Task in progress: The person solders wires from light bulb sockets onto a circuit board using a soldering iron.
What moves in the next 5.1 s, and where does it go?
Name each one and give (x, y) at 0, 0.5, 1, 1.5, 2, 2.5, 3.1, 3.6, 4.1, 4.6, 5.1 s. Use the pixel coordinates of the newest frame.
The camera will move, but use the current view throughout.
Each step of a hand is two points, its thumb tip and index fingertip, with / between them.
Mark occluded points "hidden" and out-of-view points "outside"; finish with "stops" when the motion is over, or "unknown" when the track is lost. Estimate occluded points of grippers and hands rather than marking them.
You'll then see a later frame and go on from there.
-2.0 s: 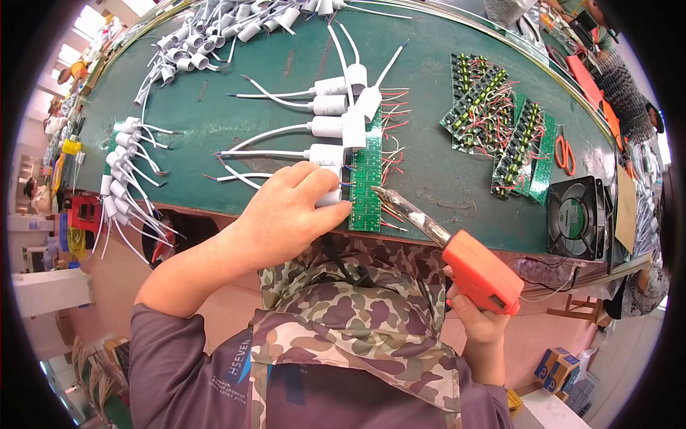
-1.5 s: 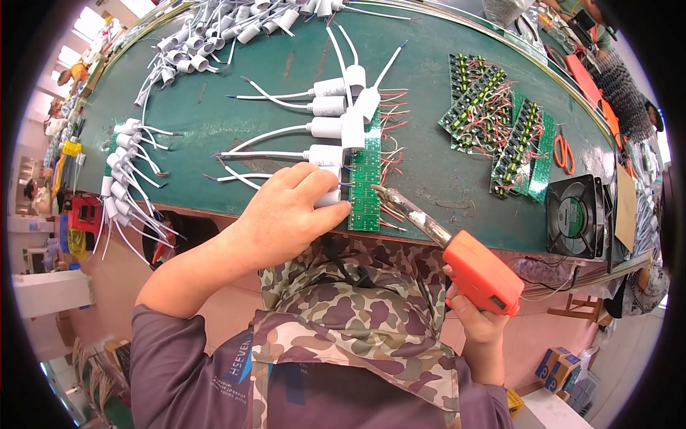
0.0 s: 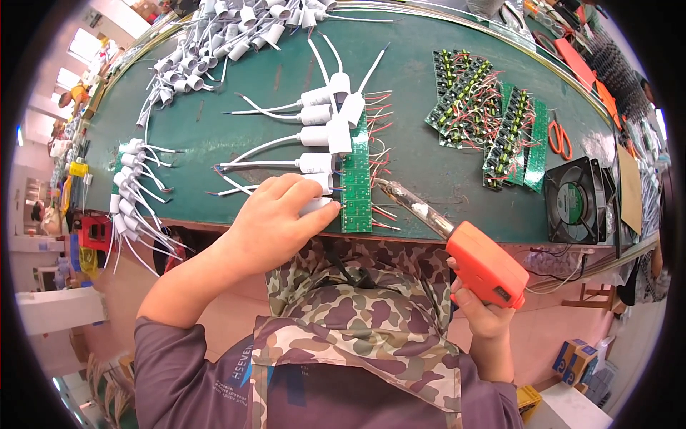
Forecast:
orange soldering gun: (482, 261) (469, 266) (453, 267) (453, 267) (472, 262) (474, 259) (476, 260) (482, 258) (503, 256) (518, 243) (508, 231)
white bulb socket with wire: (315, 205) (321, 204) (321, 204) (321, 203) (321, 203) (321, 203) (320, 204) (317, 208) (336, 128) (346, 182) (346, 182)
right hand: (455, 292)/(459, 260) (444, 299)/(450, 265) (436, 296)/(441, 263) (435, 299)/(441, 262) (447, 296)/(450, 263) (448, 293)/(451, 258) (450, 296)/(460, 254) (452, 296)/(463, 254) (472, 289)/(486, 250) (489, 275)/(501, 239) (477, 265)/(491, 230)

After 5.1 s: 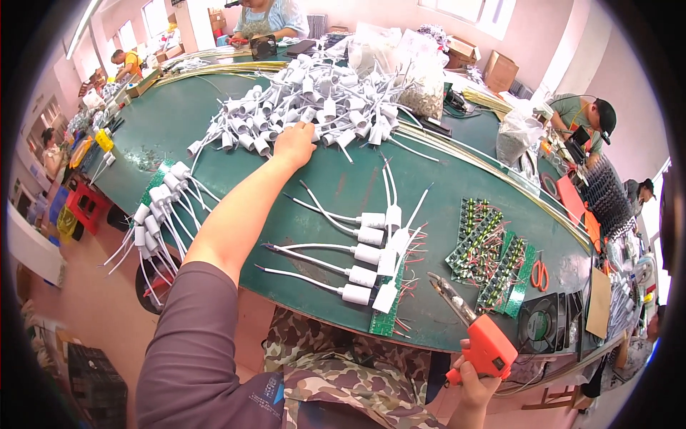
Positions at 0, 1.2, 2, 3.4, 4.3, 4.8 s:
orange soldering gun: (488, 343) (475, 364) (444, 328) (443, 328) (470, 348) (446, 379)
white bulb socket with wire: hidden (348, 308) hidden (382, 348) (354, 319) (353, 315)
left hand: (313, 148)/(308, 132) (353, 315)/(364, 304) (398, 348)/(402, 341) (386, 359)/(389, 348) (347, 331)/(364, 324) (349, 328)/(361, 320)
right hand: (461, 365)/(475, 342) (448, 384)/(462, 360) (406, 350)/(423, 329) (400, 352)/(414, 329) (437, 381)/(449, 344) (423, 398)/(426, 381)

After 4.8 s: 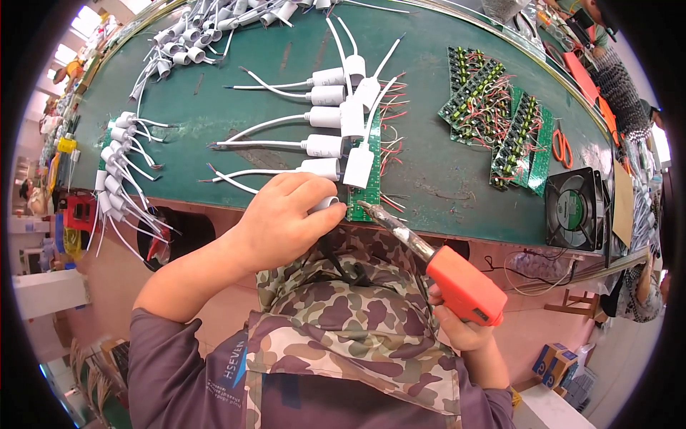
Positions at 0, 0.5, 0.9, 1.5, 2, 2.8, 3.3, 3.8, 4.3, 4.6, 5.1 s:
orange soldering gun: (463, 282) (453, 282) (452, 282) (479, 281) (473, 281) (472, 280) (460, 282) (454, 280) (475, 282) (470, 284) (468, 282)
left hand: (323, 222)/(336, 209) (323, 222)/(336, 208) (322, 222)/(335, 208) (323, 222)/(334, 208) (323, 221)/(335, 208) (334, 213)/(334, 207) (327, 216)/(337, 204) stops
right hand: (435, 310)/(437, 286) (427, 309)/(441, 267) (427, 308)/(443, 268) (444, 315)/(452, 280) (435, 319)/(448, 276) (442, 311)/(442, 278) (430, 312)/(438, 275) (427, 314)/(441, 274) (443, 312)/(445, 292) (439, 315)/(445, 286) (437, 316)/(445, 279)

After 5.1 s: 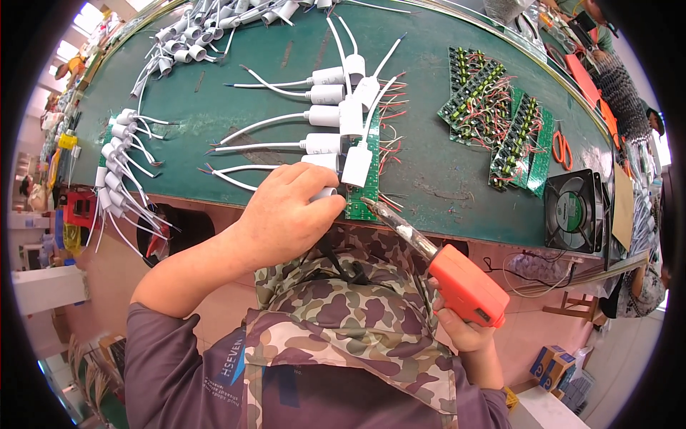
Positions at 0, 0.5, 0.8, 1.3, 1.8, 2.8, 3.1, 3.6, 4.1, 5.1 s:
orange soldering gun: (466, 282) (461, 285) (455, 286) (453, 286) (452, 286) (478, 288) (483, 285) (484, 286) (520, 280) (591, 286)
green circuit board strip with sockets: (373, 160) (373, 160) (373, 160) (373, 160) (373, 160) (373, 160) (373, 160) (373, 160) (361, 141) hidden
left hand: (325, 214)/(332, 205) (330, 209)/(329, 205) (331, 209)/(331, 205) (330, 211)/(331, 207) (332, 211)/(332, 205) (332, 211)/(333, 204) (332, 210)/(332, 207) (330, 210)/(334, 202) (343, 183)/(369, 171) unknown
right hand: (435, 316)/(443, 279) (432, 314)/(439, 279) (426, 317)/(439, 278) (426, 316)/(439, 276) (424, 314)/(441, 274) (443, 318)/(450, 290) (446, 318)/(459, 282) (449, 314)/(455, 292) (486, 309)/(500, 269) (549, 301)/(577, 285)

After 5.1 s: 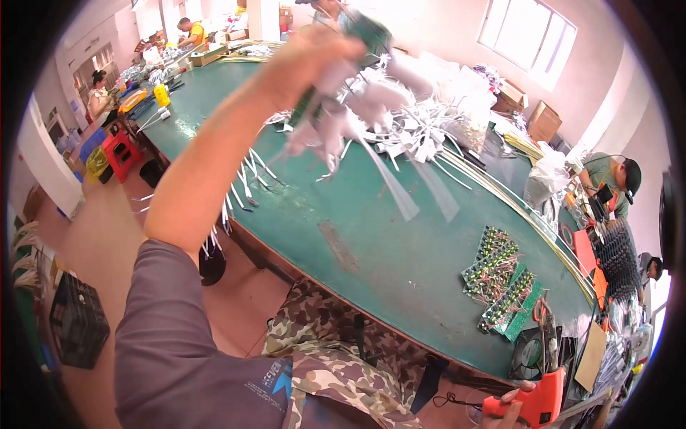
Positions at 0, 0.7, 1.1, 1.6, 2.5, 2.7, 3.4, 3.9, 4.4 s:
orange soldering gun: (539, 397) (536, 369) (521, 365) (527, 386) (521, 401) (522, 397) (518, 388) (517, 382) (524, 358)
green circuit board strip with sockets: (338, 70) (214, 151) (206, 141) (200, 143) stops
green circuit board strip: (491, 268) (491, 268) (491, 268) (491, 268) (454, 210) (430, 241) (414, 285) stops
left hand: (358, 51)/(359, 59) (232, 144)/(220, 127) (208, 161)/(216, 131) (380, 201)/(400, 183) (460, 143)/(458, 148) (442, 178)/(440, 184) (402, 299)/(417, 298) (409, 291)/(426, 287) (288, 101)/(273, 99)
right hand: (503, 406)/(528, 397) (504, 379)/(538, 354) (492, 375)/(513, 354) (502, 393)/(515, 377) (497, 407)/(513, 391) (497, 405)/(515, 387) (487, 397)/(511, 377) (493, 393)/(515, 372) (496, 368)/(525, 347)

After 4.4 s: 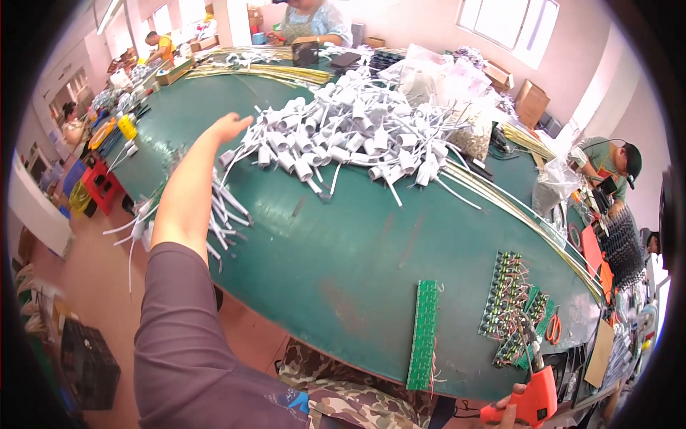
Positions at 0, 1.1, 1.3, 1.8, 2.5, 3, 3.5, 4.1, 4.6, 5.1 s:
orange soldering gun: (536, 395) (525, 417) (519, 415) (510, 414) (500, 407) (500, 403) (504, 387) (499, 350) (494, 340) (499, 343)
white bulb socket with wire: hidden hidden hidden (460, 229) (347, 293) (347, 286) (360, 286) (369, 277) stops
white bulb socket with wire: hidden hidden hidden hidden (370, 274) (368, 257) stops
left hand: (255, 120)/(239, 118) (386, 194)/(379, 185) (400, 225)/(413, 215) (446, 240)/(475, 221) (378, 304)/(388, 298) (372, 294)/(381, 289) (396, 282)/(404, 276) (401, 285)/(412, 280) (401, 285)/(406, 281) (394, 282)/(398, 277)
right hand: (509, 407)/(538, 383) (500, 428)/(518, 408) (496, 427)/(511, 406) (482, 428)/(500, 407) (473, 424)/(485, 405) (473, 420)/(489, 395) (477, 406)/(492, 379) (471, 376)/(492, 341) (469, 366)/(490, 331) (471, 370)/(495, 335)

